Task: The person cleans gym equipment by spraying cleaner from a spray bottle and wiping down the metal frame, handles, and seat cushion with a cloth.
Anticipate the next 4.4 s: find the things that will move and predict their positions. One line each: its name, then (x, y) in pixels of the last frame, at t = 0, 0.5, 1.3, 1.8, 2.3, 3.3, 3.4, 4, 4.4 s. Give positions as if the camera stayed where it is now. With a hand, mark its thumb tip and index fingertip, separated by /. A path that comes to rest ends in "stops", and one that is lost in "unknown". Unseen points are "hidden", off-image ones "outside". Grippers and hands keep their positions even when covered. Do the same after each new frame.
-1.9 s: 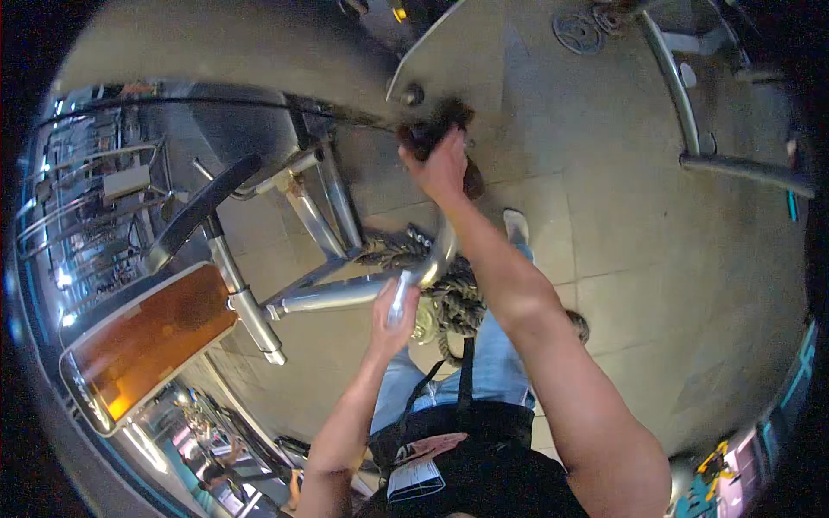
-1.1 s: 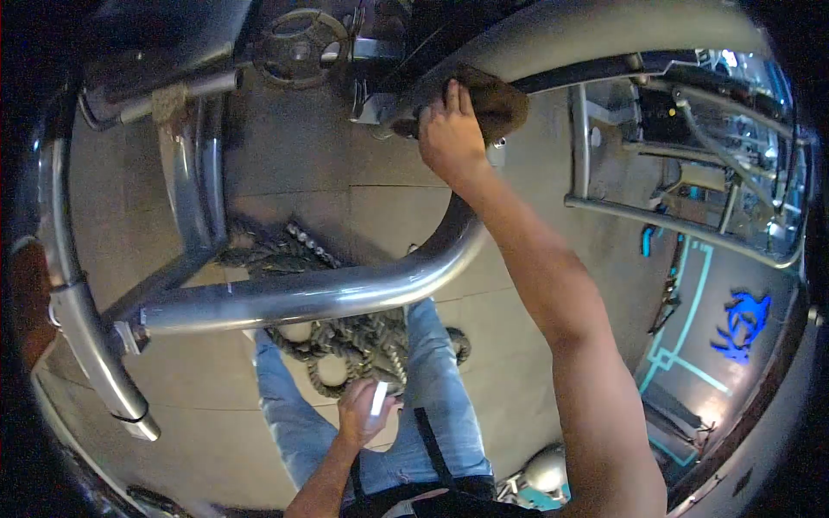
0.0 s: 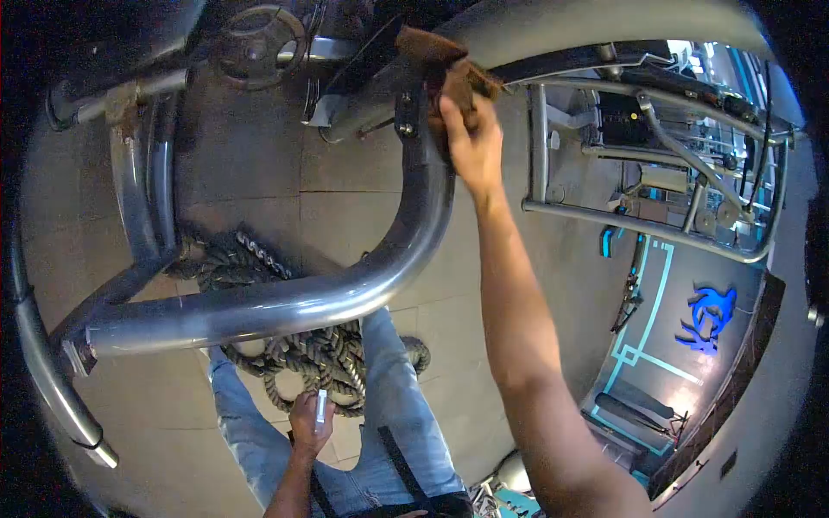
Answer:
brown cleaning cloth: (448, 75) (527, 201) (419, 100) (420, 110) (375, 200) (389, 223) (331, 265) (394, 217) (313, 268)
clear spray bottle with yellow cleaner: (323, 408) (312, 401) (300, 406) (310, 405) (318, 411) (367, 372) (343, 395) (308, 424) (293, 433)
left hand: (332, 408)/(322, 401) (322, 400)/(311, 396) (309, 400)/(298, 395) (322, 401)/(308, 393) (330, 409)/(316, 399) (386, 359)/(368, 354) (363, 390)/(346, 381) (323, 420)/(308, 417) (308, 424)/(292, 417)
right hand: (439, 107)/(456, 99) (522, 195)/(517, 173) (383, 158)/(387, 145) (372, 158)/(373, 146) (342, 202)/(367, 188) (334, 258)/(356, 242) (295, 258)/(312, 255) (359, 258)/(396, 233) (293, 293)/(311, 279)

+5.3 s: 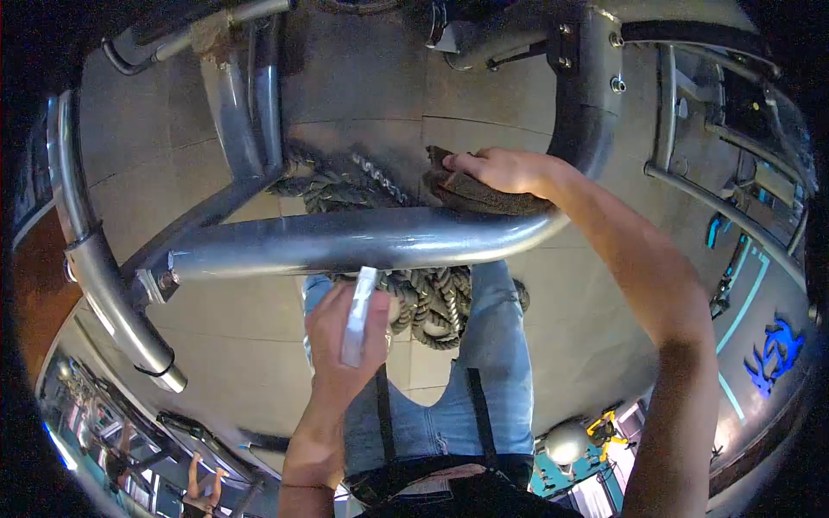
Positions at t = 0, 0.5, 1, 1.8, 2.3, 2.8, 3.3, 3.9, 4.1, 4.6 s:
brown cleaning cloth: (477, 192) (209, 233) (438, 214) (185, 264) (246, 228) (341, 214) (214, 256) (289, 227) (202, 253) (182, 238)
clear spray bottle with yellow cleaner: (361, 321) (289, 367) (292, 385) (265, 397) (269, 394) (228, 345) (264, 370) (278, 400) stops
left hand: (379, 302)/(376, 301) (274, 351)/(279, 347) (278, 395)/(281, 374) (250, 408)/(265, 389) (256, 402)/(269, 383) (199, 313)/(216, 317) (263, 351)/(265, 352) (275, 387)/(277, 383) stops
right hand: (443, 164)/(452, 176) (179, 234)/(217, 234) (434, 293)/(431, 200) (184, 305)/(174, 231) (214, 276)/(210, 235) (327, 232)/(362, 212) (234, 305)/(222, 247) (280, 278)/(273, 218) (152, 239)/(192, 234) (153, 304)/(145, 269)

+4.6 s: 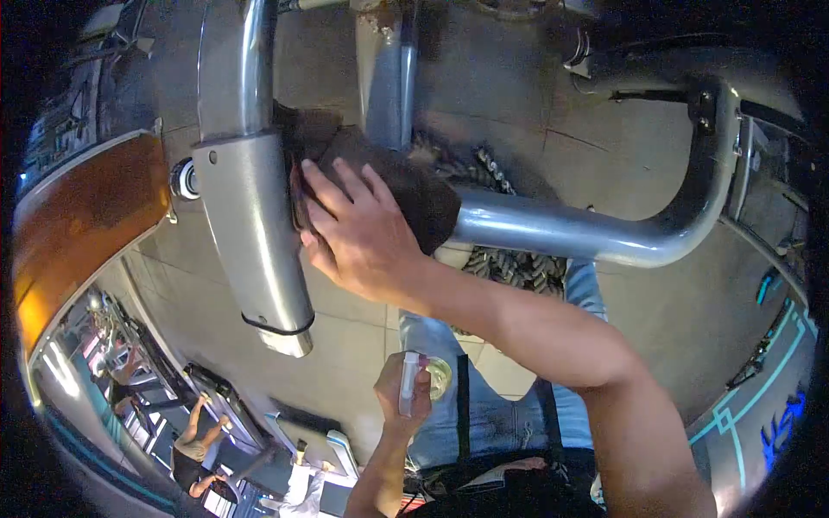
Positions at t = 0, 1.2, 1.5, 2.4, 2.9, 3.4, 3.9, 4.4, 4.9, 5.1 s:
brown cleaning cloth: (378, 181) (370, 201) (397, 178) (395, 184) (666, 230) (724, 444) outside hidden hidden hidden
clear spray bottle with yellow cleaner: (427, 379) (390, 375) (421, 387) (428, 380) (455, 385) (569, 513) outside outside hidden hidden
left hand: (424, 363)/(422, 361) (388, 359)/(389, 355) (421, 372)/(420, 365) (422, 367)/(419, 364) (453, 374)/(442, 368) (595, 517)/(618, 465) unknown
right hand: (310, 248)/(309, 204) (355, 279)/(331, 258) (376, 245)/(369, 218) (323, 243)/(333, 183) (672, 271)/(659, 222) unknown

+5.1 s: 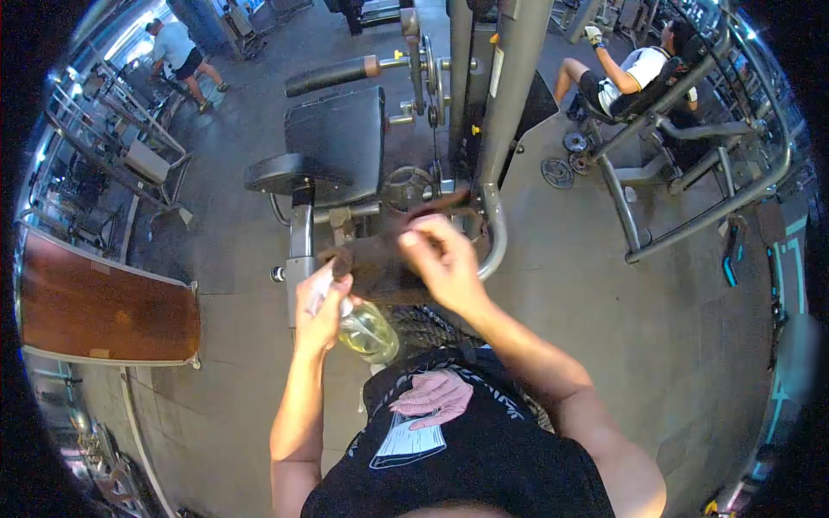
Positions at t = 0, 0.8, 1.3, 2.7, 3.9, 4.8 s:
brown cleaning cloth: (386, 256) (434, 224) (420, 283) (497, 264) (518, 221) (501, 218)
clear spray bottle with yellow cleaner: (361, 325) (387, 312) (378, 358) (472, 340) (530, 248) (525, 303)
left hand: (344, 278)/(343, 262) (387, 292)/(383, 275) (368, 349)/(375, 350) (459, 318)/(453, 337) (523, 231)/(517, 235) (522, 298)/(515, 296)
right hand: (408, 245)/(412, 237) (437, 261)/(427, 248) (421, 296)/(420, 272) (502, 244)/(488, 244) (510, 211)/(511, 202) (495, 220)/(498, 214)

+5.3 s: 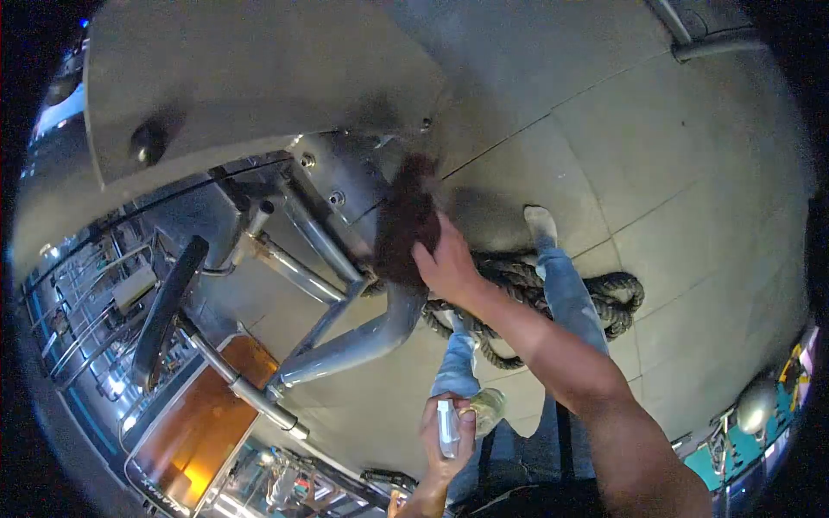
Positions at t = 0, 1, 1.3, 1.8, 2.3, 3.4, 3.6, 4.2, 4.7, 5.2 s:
brown cleaning cloth: (407, 223) (408, 241) (416, 306) (432, 250) (386, 199) (352, 360) (389, 333) (363, 341) (359, 353) (355, 363)
clear spray bottle with yellow cleaner: (475, 414) (390, 475) (409, 455) (406, 394) (409, 387) (338, 446) (340, 449) stops
left hand: (470, 411)/(458, 403) (386, 472)/(383, 466) (404, 455)/(401, 444) (406, 376)/(404, 371) (405, 372)/(402, 369) (336, 444)/(336, 440) (340, 450)/(338, 445) (342, 447)/(340, 442) unknown
right hand: (407, 243)/(414, 203) (377, 237)/(387, 206) (447, 286)/(415, 264) (451, 207)/(414, 187) (344, 191)/(387, 151) (318, 363)/(346, 358) (345, 333)/(360, 316) (322, 362)/(331, 348) unknown

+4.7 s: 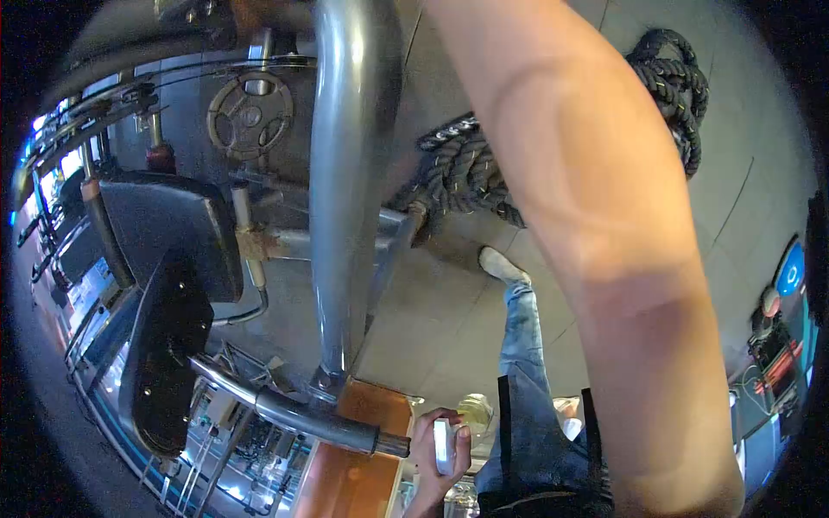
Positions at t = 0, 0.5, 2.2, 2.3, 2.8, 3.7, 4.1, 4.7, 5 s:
brown cleaning cloth: (369, 206) (391, 249) hidden (358, 187) (330, 325) (284, 288) (331, 335) (412, 464) (361, 434)
clear spray bottle with yellow cleaner: (470, 443) (475, 445) (428, 359) (430, 370) (429, 362) (431, 391) (416, 385) (361, 420) (389, 418)

